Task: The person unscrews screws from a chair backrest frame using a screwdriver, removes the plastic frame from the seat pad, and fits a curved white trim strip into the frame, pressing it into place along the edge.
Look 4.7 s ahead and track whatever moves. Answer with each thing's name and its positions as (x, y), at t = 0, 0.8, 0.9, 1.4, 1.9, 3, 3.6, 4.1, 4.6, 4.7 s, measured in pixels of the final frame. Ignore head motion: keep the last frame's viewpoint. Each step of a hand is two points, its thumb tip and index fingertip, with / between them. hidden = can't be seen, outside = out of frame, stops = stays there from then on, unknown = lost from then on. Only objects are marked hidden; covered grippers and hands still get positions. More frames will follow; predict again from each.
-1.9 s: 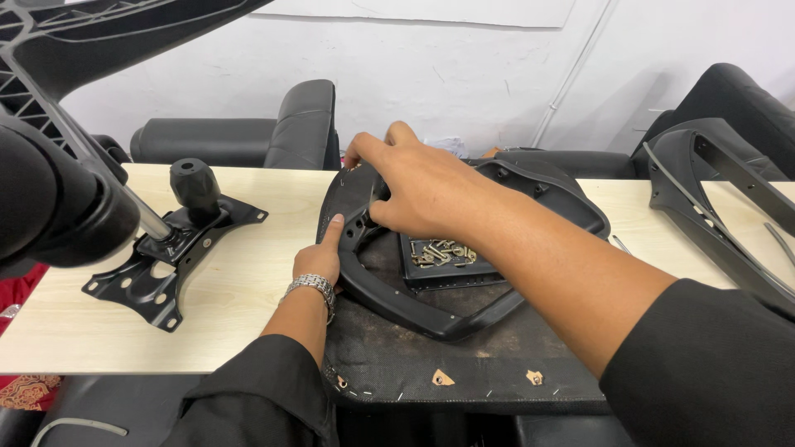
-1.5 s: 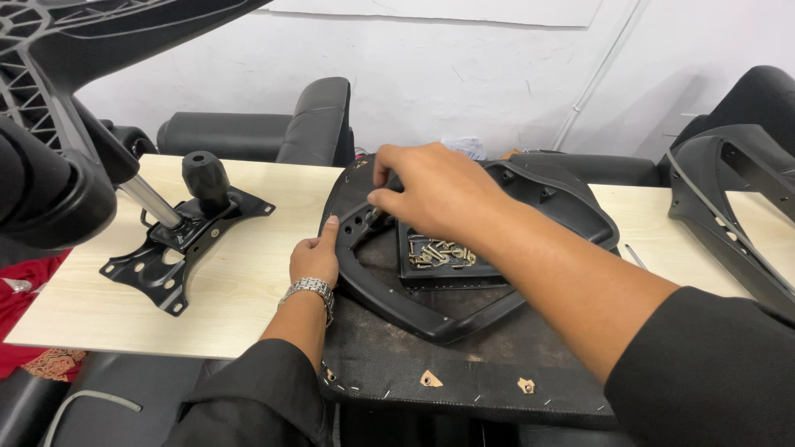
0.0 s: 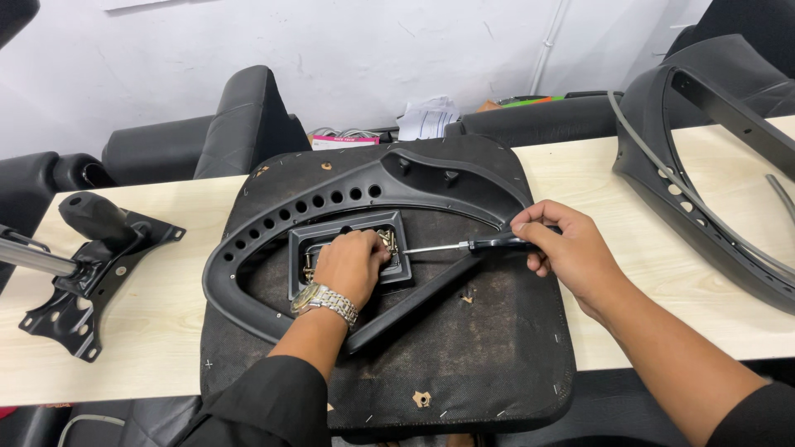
black-handled screwdriver: (487, 245) (460, 226) (457, 230) (454, 232) (454, 230) (355, 193) (308, 195) (302, 200) (290, 201) (288, 202)
small metal screw: hidden (360, 229) (360, 236) (358, 236) (365, 241) (299, 237) hidden hidden hidden hidden
left hand: (387, 251)/(379, 253) (355, 228)/(364, 242) (353, 227)/(361, 241) (352, 224)/(361, 245) (364, 229)/(366, 250) (300, 238)/(303, 253) (301, 226)/(316, 249) (306, 225)/(321, 236) stops
right hand: (521, 228)/(513, 230) (496, 211)/(492, 215) (494, 213)/(490, 217) (490, 215)/(488, 217) (484, 214)/(484, 216) (367, 177)/(377, 177) (304, 191)/(317, 176) (298, 193)/(309, 179) (277, 195)/(294, 180) (272, 193)/(288, 178)

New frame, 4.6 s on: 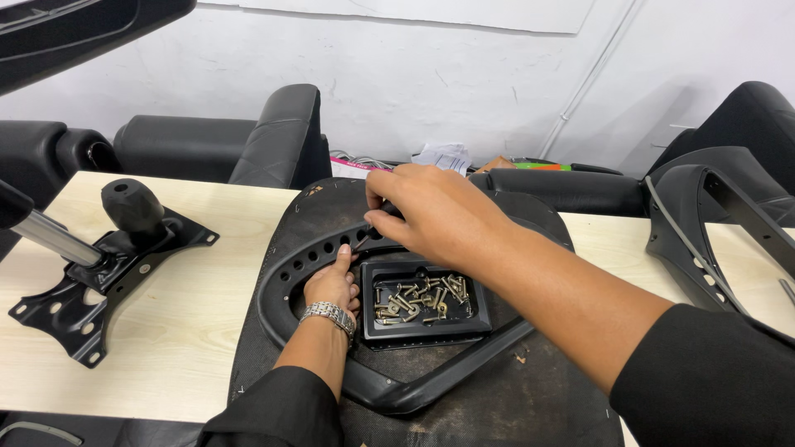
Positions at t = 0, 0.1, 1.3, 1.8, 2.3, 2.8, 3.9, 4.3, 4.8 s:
black-handled screwdriver: (378, 227) (371, 227) (338, 226) (331, 223) (327, 225) (330, 224) (342, 223) stops
right hand: (368, 219)/(384, 206) (359, 216)/(374, 202) (342, 219)/(318, 196) (331, 208)/(330, 194) (320, 207)/(330, 201) (324, 207)/(343, 202) (342, 203)/(343, 175) (333, 194)/(353, 194) (331, 188)/(351, 189)

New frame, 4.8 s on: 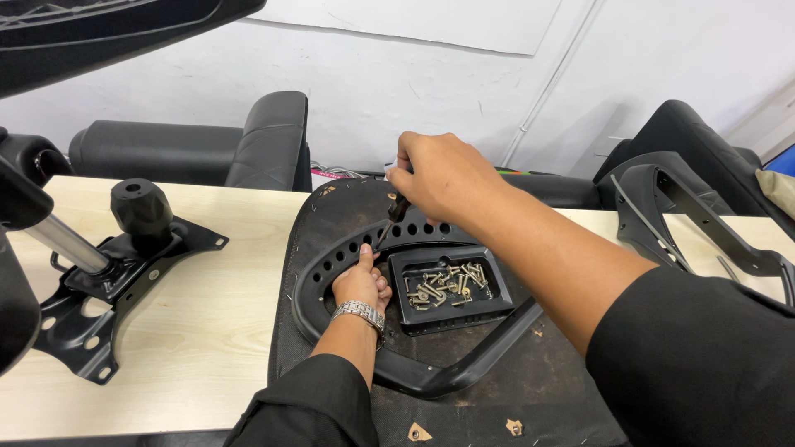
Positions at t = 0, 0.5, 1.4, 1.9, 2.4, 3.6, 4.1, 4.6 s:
black-handled screwdriver: (397, 210) (396, 209) (398, 210) (394, 209) (402, 208) (556, 261) (572, 256) (576, 257)
left hand: (366, 244)/(379, 256) (366, 244)/(380, 255) (367, 244)/(380, 255) (366, 244)/(380, 255) (364, 243)/(376, 257) (444, 285)/(437, 284) (460, 276)/(466, 277) (468, 267)/(459, 266)
right hand: (396, 179)/(411, 181) (391, 174)/(412, 175) (397, 188)/(410, 179) (395, 193)/(406, 180) (407, 197)/(411, 183) (572, 267)/(572, 250) (585, 263)/(584, 235) (590, 263)/(587, 244)

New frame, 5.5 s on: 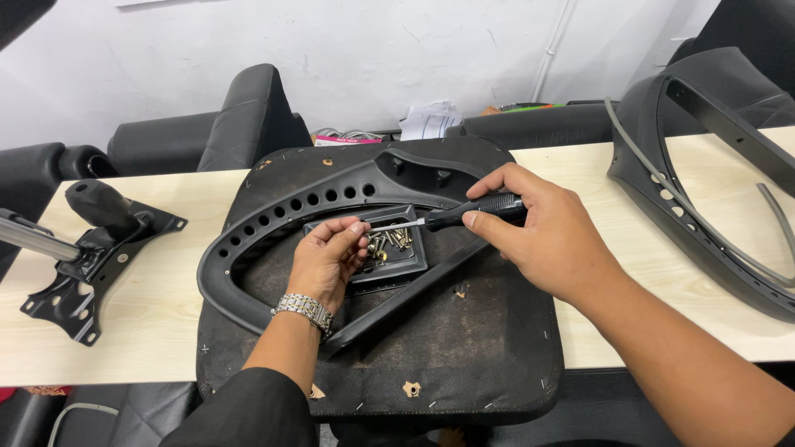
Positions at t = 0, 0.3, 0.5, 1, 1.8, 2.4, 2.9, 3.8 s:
black-handled screwdriver: (447, 217) (437, 211) (427, 209) (427, 194) (411, 174) (409, 173) (408, 175) (397, 175)
small metal screw: (368, 230) (350, 225) (348, 221) (353, 217) (354, 204) (354, 196) (352, 195) (348, 188)
left hand: (357, 224)/(357, 222) (340, 219)/(348, 227) (339, 215)/(347, 227) (347, 212)/(350, 226) (345, 201)/(352, 215) (345, 190)/(354, 200) (342, 190)/(356, 200) (340, 183)/(351, 193)
right hand: (468, 221)/(478, 204) (459, 216)/(467, 201) (447, 213)/(456, 197) (439, 205)/(445, 178) (418, 174)/(440, 161) (421, 174)/(437, 166) (423, 177)/(439, 165) (406, 179)/(427, 169)

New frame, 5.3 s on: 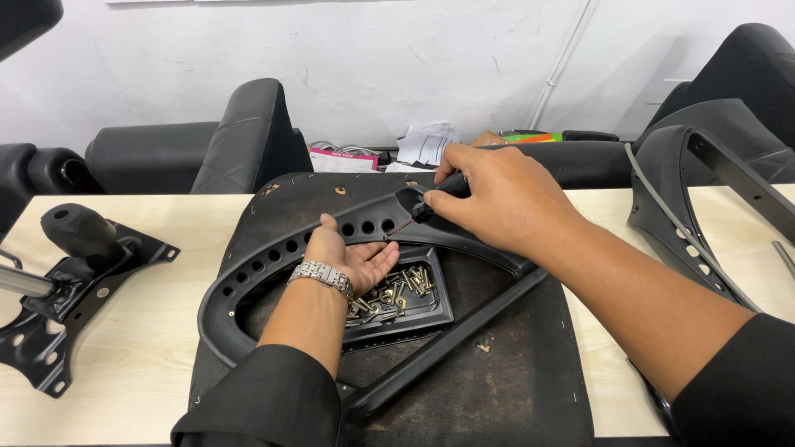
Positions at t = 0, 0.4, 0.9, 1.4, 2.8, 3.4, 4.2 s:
black-handled screwdriver: (426, 209) (424, 209) (419, 212) (409, 211) (393, 208) (395, 206) (402, 208)
left hand: (324, 214)/(374, 236) (328, 216)/(383, 246) (328, 217)/(384, 244) (340, 226)/(376, 243) (353, 244)/(371, 241) (350, 242)/(363, 240) (366, 240)/(391, 244)
right hand: (431, 202)/(449, 182) (429, 203)/(446, 184) (424, 206)/(442, 185) (408, 206)/(421, 184) (386, 199)/(378, 184) (381, 165)/(395, 169) (408, 209)/(394, 188)

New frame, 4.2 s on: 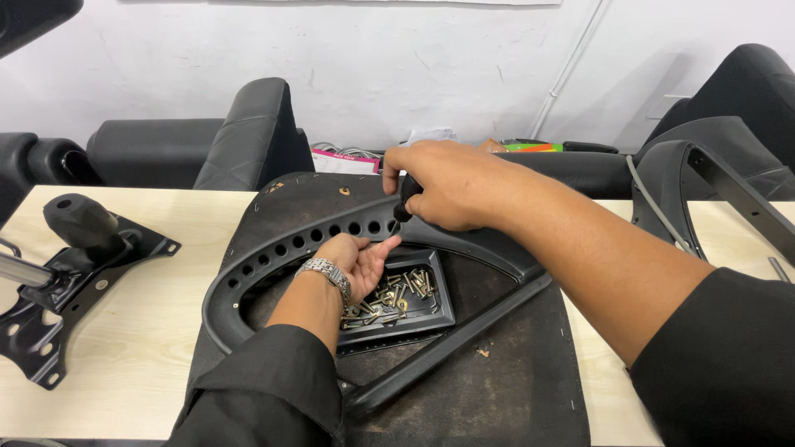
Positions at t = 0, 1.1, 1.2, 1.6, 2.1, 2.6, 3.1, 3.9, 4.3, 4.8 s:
black-handled screwdriver: (404, 209) (400, 210) (401, 211) (397, 211) (399, 211) (398, 213) (400, 212) (398, 209) (404, 209) (466, 225)
left hand: (365, 240)/(390, 245) (366, 251)/(368, 245) (364, 251)/(370, 246) (365, 251)/(368, 246) (367, 252)/(370, 247) (366, 252)/(369, 248) (366, 253)/(369, 248) (365, 253)/(373, 246) (362, 243)/(374, 246) (386, 287)/(382, 288)
right hand: (411, 210)/(397, 189) (394, 188)/(406, 178) (397, 195)/(391, 175) (380, 191)/(395, 183) (391, 196)/(403, 186) (393, 204)/(387, 183) (403, 204)/(389, 179) (403, 207)/(399, 185) (410, 206)/(412, 178) (481, 227)/(489, 205)

